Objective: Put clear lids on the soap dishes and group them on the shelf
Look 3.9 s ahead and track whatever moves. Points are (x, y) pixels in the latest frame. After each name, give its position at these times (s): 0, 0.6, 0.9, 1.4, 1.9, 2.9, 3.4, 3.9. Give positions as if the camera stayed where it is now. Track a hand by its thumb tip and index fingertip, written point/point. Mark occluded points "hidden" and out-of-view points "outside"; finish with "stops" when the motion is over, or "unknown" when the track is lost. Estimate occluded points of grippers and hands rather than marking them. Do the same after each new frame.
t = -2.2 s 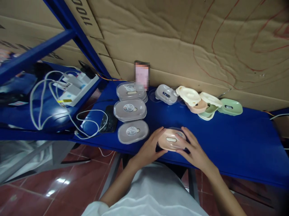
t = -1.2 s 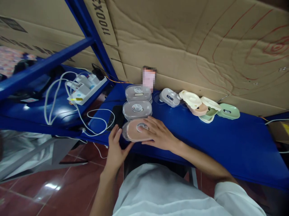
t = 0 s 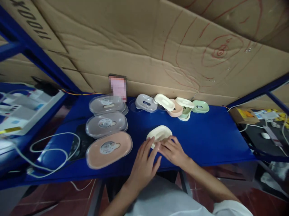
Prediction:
peach slotted soap tray: (175, 110) (173, 120) (162, 139) (158, 141) (158, 142) (158, 141) (156, 141) (157, 145)
cream soap dish base: (159, 135) (160, 141) (159, 151) hidden hidden hidden hidden hidden
cream soap dish base: (164, 102) (164, 102) (164, 102) (164, 102) (164, 102) (164, 102) (164, 102) (162, 115)
clear lid with sticker: hidden hidden hidden hidden hidden (162, 135) (158, 140) (159, 143)
left hand: (158, 158)/(160, 146) (153, 153)/(155, 149) (155, 152)/(155, 142) (154, 153)/(155, 146) (154, 153)/(157, 145) (155, 151)/(152, 136) (155, 151)/(152, 140) (156, 155)/(153, 145)
right hand: (160, 149)/(156, 144) (178, 131)/(177, 123) (171, 154)/(166, 150) (167, 153)/(162, 149) (167, 154)/(163, 150) (160, 151)/(153, 147) (163, 152)/(157, 140) (157, 121)/(154, 113)

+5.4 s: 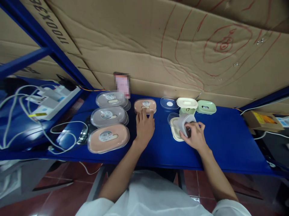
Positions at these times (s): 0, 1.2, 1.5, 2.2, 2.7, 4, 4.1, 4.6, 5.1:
gray slotted soap tray: (186, 125) (158, 126) (158, 126) (156, 129) (160, 129) (151, 132) stops
cream soap dish base: (177, 129) (177, 129) (177, 129) (163, 136) hidden hidden hidden hidden hidden
clear lid with sticker: (175, 120) (164, 153) (200, 143) (205, 137) stops
clear lid with sticker: (169, 104) (169, 104) (169, 104) (169, 104) (169, 104) (172, 119) (174, 123) (174, 123) (166, 116)
left hand: (152, 118)/(152, 109) (151, 154)/(157, 145) (155, 140)/(157, 131) (149, 139)/(152, 134) (152, 136)/(158, 134) (148, 142)/(149, 137) (148, 142)/(149, 137) (148, 142)/(149, 138) (147, 141)/(148, 135)
right hand: (180, 131)/(184, 127) (173, 158)/(171, 140) (209, 144)/(211, 138) (169, 142)/(165, 140) (165, 142)/(162, 132) (177, 128)/(173, 129) (179, 134)/(177, 138) (171, 124)/(168, 113) (164, 125)/(164, 115)

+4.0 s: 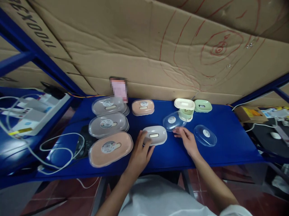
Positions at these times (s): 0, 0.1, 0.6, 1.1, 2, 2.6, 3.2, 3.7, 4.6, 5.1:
gray slotted soap tray: (154, 136) (154, 135) (156, 136) (155, 135) (154, 136) (143, 123) stops
green slotted soap tray: (186, 113) (186, 113) (186, 113) (186, 113) (186, 113) (186, 113) (186, 113) (186, 109) (162, 140) (159, 143)
cream soap dish base: (185, 104) (185, 104) (185, 104) (185, 104) (185, 104) (185, 104) (165, 132) (160, 140) (157, 151) hidden
clear lid with sticker: (174, 121) (176, 124) (176, 124) (167, 118) (155, 134) (143, 121) stops
left hand: (152, 146)/(153, 141) (152, 146)/(153, 141) (152, 146)/(154, 142) (151, 145)/(152, 139) (151, 145)/(145, 131) (153, 150)/(158, 142) (156, 151)/(159, 140) (153, 151)/(159, 145) (150, 154)/(151, 143) (152, 153)/(156, 148)
right hand: (181, 129)/(176, 130) (183, 134)/(180, 139) (173, 125)/(170, 115) (167, 127)/(165, 117) (159, 146)/(152, 138) (155, 125)/(150, 114) (164, 141)/(159, 138) (180, 114)/(180, 111) (174, 153)/(166, 146) (166, 153)/(162, 150)

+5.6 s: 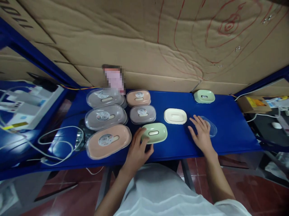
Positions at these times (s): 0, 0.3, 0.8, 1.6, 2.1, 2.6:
green slotted soap tray: (154, 133) (155, 134) (158, 137) (147, 98) (138, 95) (138, 95)
cream soap dish base: (175, 116) (175, 116) (175, 116) (175, 116) (174, 117) (161, 138)
clear lid with sticker: (207, 127) (205, 126) (158, 135) (147, 95) (138, 92) (138, 92)
left hand: (150, 143)/(151, 140) (151, 145)/(153, 143) (154, 149)/(154, 136) (155, 153)/(159, 143) (160, 148)/(165, 138) (155, 150)/(160, 144)
right hand: (189, 127)/(189, 118) (203, 131)/(212, 122) (165, 147)/(160, 137) (153, 108)/(150, 95) (175, 118)/(175, 109) (203, 101)/(203, 98)

